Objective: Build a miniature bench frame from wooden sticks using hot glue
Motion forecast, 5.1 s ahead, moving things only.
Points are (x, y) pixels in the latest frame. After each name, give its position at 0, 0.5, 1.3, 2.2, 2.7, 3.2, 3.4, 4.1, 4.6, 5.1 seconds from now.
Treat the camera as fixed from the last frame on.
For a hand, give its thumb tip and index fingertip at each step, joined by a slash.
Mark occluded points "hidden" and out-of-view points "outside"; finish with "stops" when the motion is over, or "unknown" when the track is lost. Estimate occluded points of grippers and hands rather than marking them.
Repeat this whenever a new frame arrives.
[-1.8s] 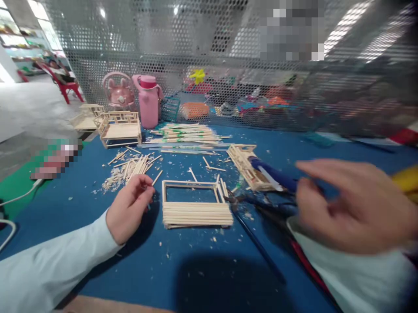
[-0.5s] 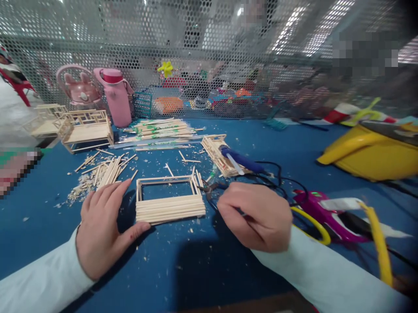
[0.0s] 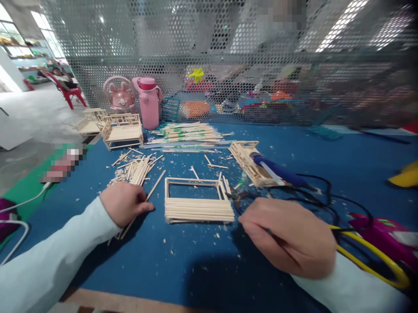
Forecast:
thin wooden stick: (145, 202) (139, 180) (195, 190) (196, 198) (197, 198) (217, 200) (218, 200) hidden hidden (210, 194)
left hand: (152, 200)/(141, 202) (144, 183)/(140, 191) (159, 178)/(154, 174) (171, 192)/(163, 181) (170, 193)/(163, 181) (212, 220)/(216, 195) (214, 217)/(217, 197) (212, 217)/(214, 200) (224, 201)/(223, 197) (213, 199)/(209, 199)
right hand: (245, 220)/(240, 230) (234, 214)/(230, 221) (244, 193)/(240, 199) (232, 198)/(227, 203) (233, 199)/(228, 203) (232, 201)/(227, 204) (232, 200)/(226, 201) (230, 198)/(224, 200) (241, 202)/(225, 194) (260, 221)/(274, 232)

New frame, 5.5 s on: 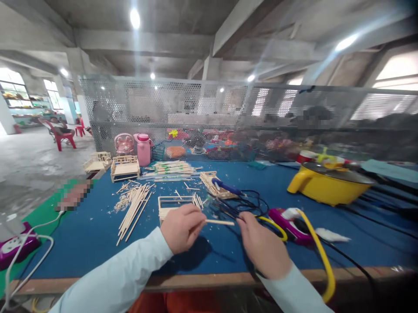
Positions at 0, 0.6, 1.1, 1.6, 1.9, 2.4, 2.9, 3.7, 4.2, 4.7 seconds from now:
thin wooden stick: (204, 221) (203, 219) (202, 214) (184, 194) (186, 195) (184, 201) (199, 225) (186, 208) (178, 206) (178, 207)
blue-handled cutting pliers: (229, 211) (227, 206) (230, 207) (208, 212) (210, 212) (208, 217) (230, 219) hidden hidden hidden
left hand: (203, 224)/(207, 225) (206, 220)/(207, 232) (203, 212)/(205, 223) (185, 194)/(188, 204) (187, 195)/(190, 206) (190, 198)/(189, 215) (202, 222)/(213, 232) (187, 207)/(187, 209) (156, 200)/(155, 198) (159, 206)/(158, 200)
right hand: (240, 220)/(238, 224) (235, 244)/(226, 222) (218, 238)/(206, 201) (226, 231)/(201, 197) (230, 229)/(202, 197) (221, 232)/(201, 204) (239, 231)/(229, 209) (198, 210)/(189, 211) (196, 203)/(192, 206) (196, 204)/(192, 209)

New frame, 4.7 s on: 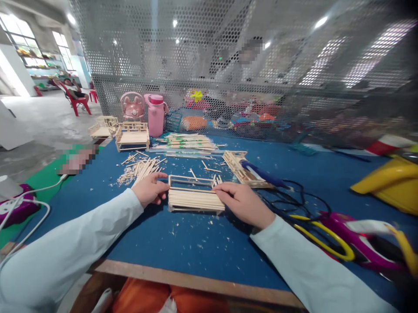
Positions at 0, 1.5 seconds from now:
thin wooden stick: (193, 190) (207, 197)
left hand: (169, 186)/(169, 177) (206, 206)/(204, 193)

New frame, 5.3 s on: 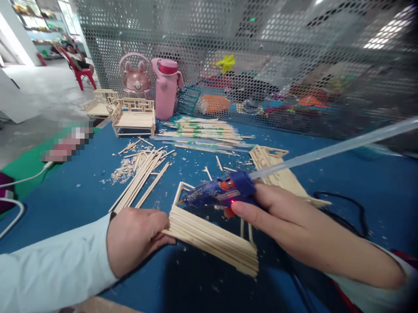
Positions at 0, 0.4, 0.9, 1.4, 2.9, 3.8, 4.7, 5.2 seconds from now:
thin wooden stick: (196, 244) (195, 244) (196, 244) (206, 248) (210, 221) (214, 227) (209, 219) (210, 223)
blue hot glue gun: (223, 190) (220, 190) (260, 178) (292, 172) (305, 183) stops
left hand: (178, 235)/(157, 237) (178, 236)/(159, 237) (176, 234)/(156, 237) (162, 229)/(177, 228) (165, 204)/(182, 202) (178, 223)/(190, 218) (157, 209)/(180, 210) (186, 238)/(200, 211)
right hand: (229, 201)/(234, 211) (227, 201)/(233, 212) (265, 188)/(257, 195) (298, 180)/(293, 159) (257, 232)/(245, 233) (249, 294)/(241, 236) (246, 255)/(235, 228) (246, 255)/(235, 228)

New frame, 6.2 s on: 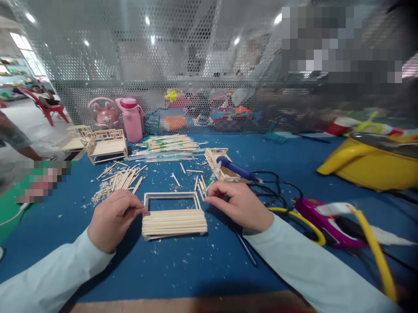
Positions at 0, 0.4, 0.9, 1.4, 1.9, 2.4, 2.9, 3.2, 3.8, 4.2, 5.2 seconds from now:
thin wooden stick: hidden hidden (124, 198) (171, 187) (207, 174) (186, 185) (187, 206) (184, 207) (184, 205) (184, 206) (182, 209)
left hand: (144, 205)/(143, 209) (131, 192)/(132, 192) (128, 195)/(127, 197) (163, 189)/(167, 188) (137, 181)/(137, 186) (148, 192)/(145, 185) (151, 197)/(150, 185) (149, 195)/(148, 183) (142, 213)/(147, 184) (142, 211)/(147, 185) (148, 208)/(148, 186)
right hand: (206, 196)/(211, 201) (216, 183)/(210, 183) (220, 183)/(217, 181) (189, 184)/(179, 174) (234, 157)/(225, 163) (203, 187)/(204, 181) (211, 204)/(209, 197) (204, 206)/(207, 206) (204, 206)/(206, 208) (205, 206)/(207, 209) (204, 205)/(202, 210)

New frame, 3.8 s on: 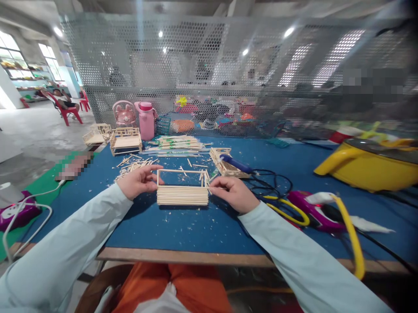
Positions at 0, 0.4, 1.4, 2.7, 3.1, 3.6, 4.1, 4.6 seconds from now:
thin wooden stick: (193, 186) (193, 186) (191, 188) (178, 189) (182, 191) (196, 197) (203, 213) (171, 168)
blue-handled cutting pliers: (236, 204) (236, 204) (236, 204) (236, 204) (236, 204) (255, 185) (229, 176) (238, 171)
left hand: (159, 189)/(162, 170) (160, 187)/(162, 170) (164, 184)/(163, 171) (191, 191)/(191, 192) (192, 192)/(195, 192) (200, 201)/(206, 204) (211, 211)/(211, 227) (178, 163)/(182, 175)
right hand: (209, 189)/(210, 192) (210, 189)/(211, 192) (209, 188)/(207, 193) (229, 180)/(222, 181) (236, 204)/(249, 215) (266, 194)/(262, 195) (216, 209)/(212, 198) (239, 197)/(225, 157)

